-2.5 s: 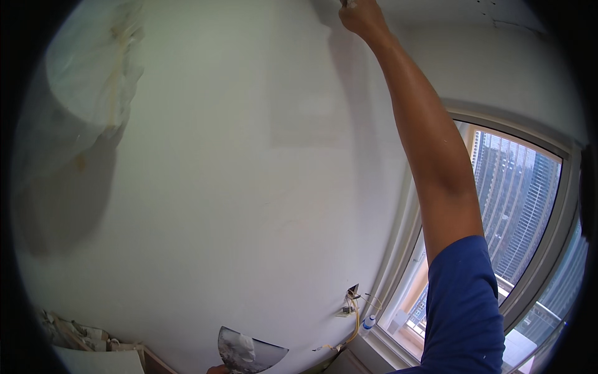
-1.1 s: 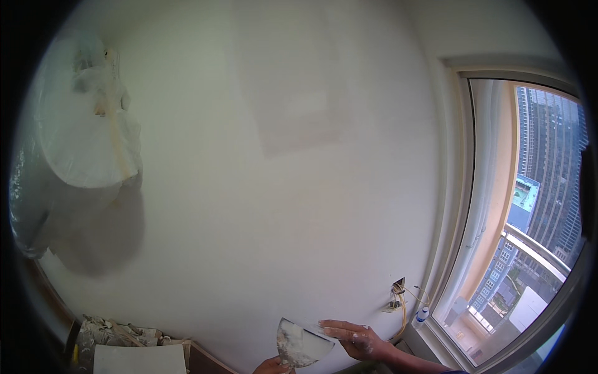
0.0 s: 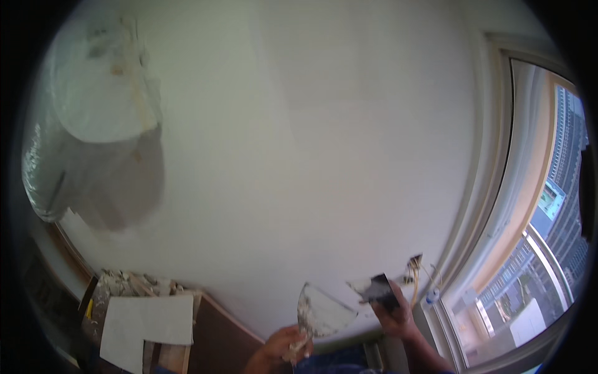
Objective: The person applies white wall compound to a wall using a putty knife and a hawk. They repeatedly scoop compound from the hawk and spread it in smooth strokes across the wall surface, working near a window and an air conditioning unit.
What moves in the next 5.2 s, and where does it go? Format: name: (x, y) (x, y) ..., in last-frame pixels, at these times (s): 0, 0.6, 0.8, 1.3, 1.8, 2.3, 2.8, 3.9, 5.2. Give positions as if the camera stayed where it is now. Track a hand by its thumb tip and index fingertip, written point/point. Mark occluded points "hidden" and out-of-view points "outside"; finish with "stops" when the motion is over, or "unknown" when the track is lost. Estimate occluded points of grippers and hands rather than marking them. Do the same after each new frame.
wide putty knife with handle: (320, 313) (321, 300) (333, 291) (244, 285) (281, 307) (284, 307) (282, 308) (277, 312) (299, 302)
rectangular metal scraper blade: (373, 292) (364, 294) (363, 283) outside outside outside outside (347, 0) (336, 294)
left hand: (302, 331)/(311, 334) (313, 323)/(314, 330) (322, 321)/(321, 329) (252, 308)/(267, 312) (285, 326)/(298, 339) (290, 326)/(300, 339) (289, 327)/(297, 336) (286, 330)/(295, 342) (294, 316)/(293, 300)
right hand: (375, 304)/(382, 279) (383, 307)/(364, 295) (379, 310)/(359, 299) outside outside outside (376, 0)/outside (374, 1)/outside (352, 289)/(339, 287)

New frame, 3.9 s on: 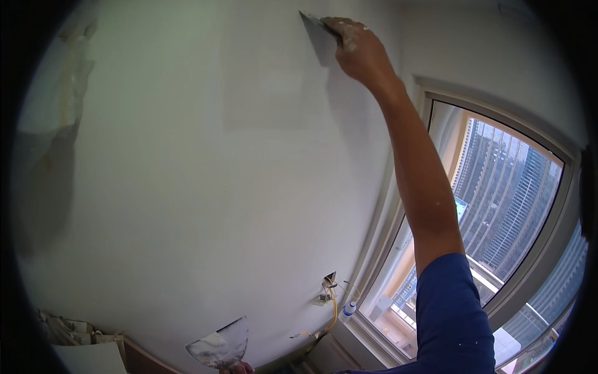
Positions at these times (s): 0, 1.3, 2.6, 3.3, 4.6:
wide putty knife with handle: (221, 345) (247, 329) (222, 329) (215, 330) (212, 334)
rectangular metal scraper blade: (320, 25) (287, 313) (259, 325) (345, 34) (328, 34)
left hand: (238, 363)/(251, 373) (246, 345)/(240, 328) (220, 355)/(224, 365) (209, 348)/(211, 361) (206, 352)/(210, 367)
right hand: (345, 32)/(332, 18) (302, 304)/(287, 305) (284, 337)/(256, 330) (364, 46)/(348, 28) (346, 46)/(335, 33)

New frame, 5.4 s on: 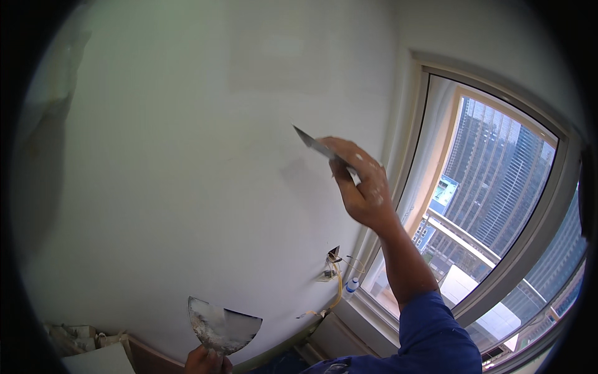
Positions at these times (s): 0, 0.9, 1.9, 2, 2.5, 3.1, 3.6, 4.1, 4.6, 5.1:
wide putty knife with handle: (221, 328) (230, 330) (213, 319) (212, 319) (208, 318) (208, 318) (208, 319) (209, 318) (224, 323) (178, 317)
rectangular metal scraper blade: (320, 148) (265, 314) (292, 0) (290, 5) (287, 115) (312, 28) (297, 133) (256, 252) (238, 292) (227, 316)
left hand: (211, 348)/(223, 360) (230, 350)/(239, 359) (201, 338)/(217, 358) (202, 337)/(217, 358) (198, 336)/(212, 353) (197, 336)/(213, 354) (199, 340)/(213, 345) (201, 343)/(213, 344) (220, 350)/(228, 350) (203, 341)/(197, 335)
right hand: (339, 172)/(322, 147) (288, 313)/(261, 312) (317, 7)/outside (319, 14)/outside (317, 133)/(296, 105) (341, 45)/(321, 24) (328, 149)/(308, 122) (277, 248)/(255, 238) (273, 315)/(255, 303) (236, 309)/(224, 309)

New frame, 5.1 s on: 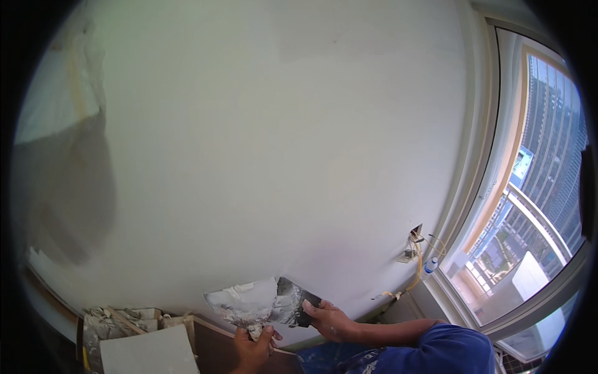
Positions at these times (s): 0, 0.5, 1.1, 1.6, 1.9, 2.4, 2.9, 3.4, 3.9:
wide putty knife with handle: (246, 303) (236, 301) (238, 300) (238, 297) (238, 294) (241, 294) (244, 305) (307, 322) (302, 315)
rectangular metal scraper blade: (297, 303) (361, 113) (354, 87) (356, 96) (377, 259) (342, 309) (350, 308) (342, 301) (370, 294)
left hand: (268, 327)/(263, 321) (258, 324)/(254, 319) (258, 321)/(255, 319) (257, 320)/(254, 316) (260, 317)/(258, 314) (262, 317)/(261, 314) (265, 326)/(266, 322) (295, 347)/(301, 345) (296, 340)/(293, 347)
right hand: (307, 297)/(295, 295) (385, 107)/(372, 103) (376, 75)/(366, 73) (374, 86)/(361, 82) (385, 239)/(370, 237) (341, 303)/(339, 303) (357, 310)/(349, 302) (354, 308)/(343, 299) (378, 295)/(369, 285)

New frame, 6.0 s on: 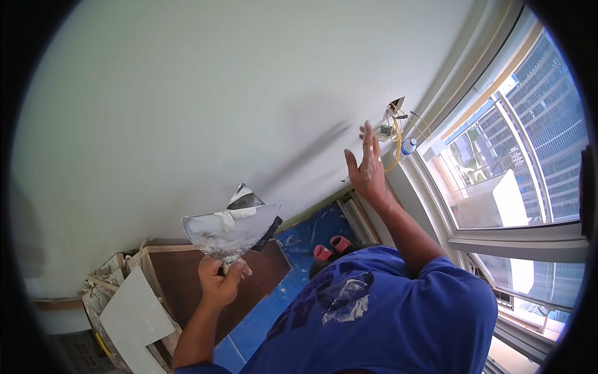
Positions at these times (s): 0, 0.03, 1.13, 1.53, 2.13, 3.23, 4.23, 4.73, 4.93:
wide putty knife with handle: (230, 232) (231, 230) (234, 229) (232, 225) (237, 227) (252, 206) (238, 211) (242, 207) (252, 212)
rectangular metal scraper blade: (250, 206) (252, 205) (257, 203) (253, 200) (255, 199) (276, 232) (276, 216) (296, 178) (295, 189)
left hand: (242, 261)/(242, 262) (241, 260)/(242, 260) (242, 257)/(243, 258) (239, 255)/(241, 258) (242, 256)/(244, 258) (261, 243)/(260, 238) (251, 251)/(251, 243) (251, 243)/(251, 253) (260, 246)/(257, 259)
right hand: (344, 157)/(363, 127) (346, 153)/(365, 122) (320, 172)/(316, 162) (327, 156)/(321, 128) (329, 159)/(318, 137) (327, 140)/(327, 116) (288, 205)/(263, 202) (324, 181)/(290, 175) (330, 192)/(287, 190)

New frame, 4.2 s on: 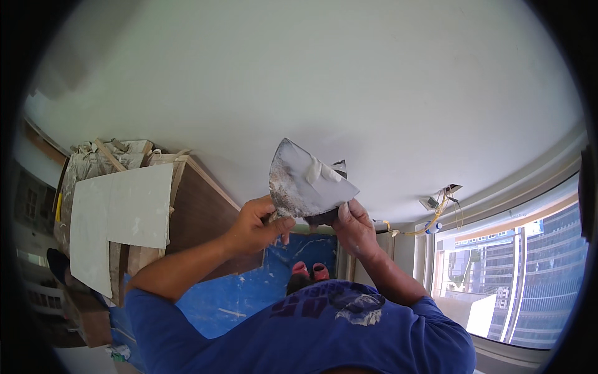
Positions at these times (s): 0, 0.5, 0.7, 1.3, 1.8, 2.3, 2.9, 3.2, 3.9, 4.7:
wide putty knife with handle: (305, 182) (304, 182) (310, 192) (313, 202) (304, 197) (303, 196) (293, 202) (280, 216) (269, 221) (306, 208)
rectangular metal scraper blade: (328, 208) (373, 187) (365, 195) (358, 198) (390, 234) (371, 259) (390, 266) (397, 289) (386, 288) (384, 243)
left hand: (292, 221)/(294, 216) (293, 216)/(283, 224) (298, 224)/(284, 233) (301, 232)/(285, 242) (291, 227)/(290, 232) (286, 223)/(283, 231) (279, 226)/(280, 229) (271, 233)/(270, 230) (265, 234)/(263, 229) (280, 234)/(281, 241)
right hand: (346, 205)/(324, 190) (388, 203)/(376, 181) (384, 215)/(364, 192) (378, 216)/(358, 194) (398, 230)/(395, 224) (372, 253)/(374, 247) (395, 263)/(394, 263) (401, 288)/(401, 291) (390, 291)/(390, 291) (390, 246)/(387, 234)

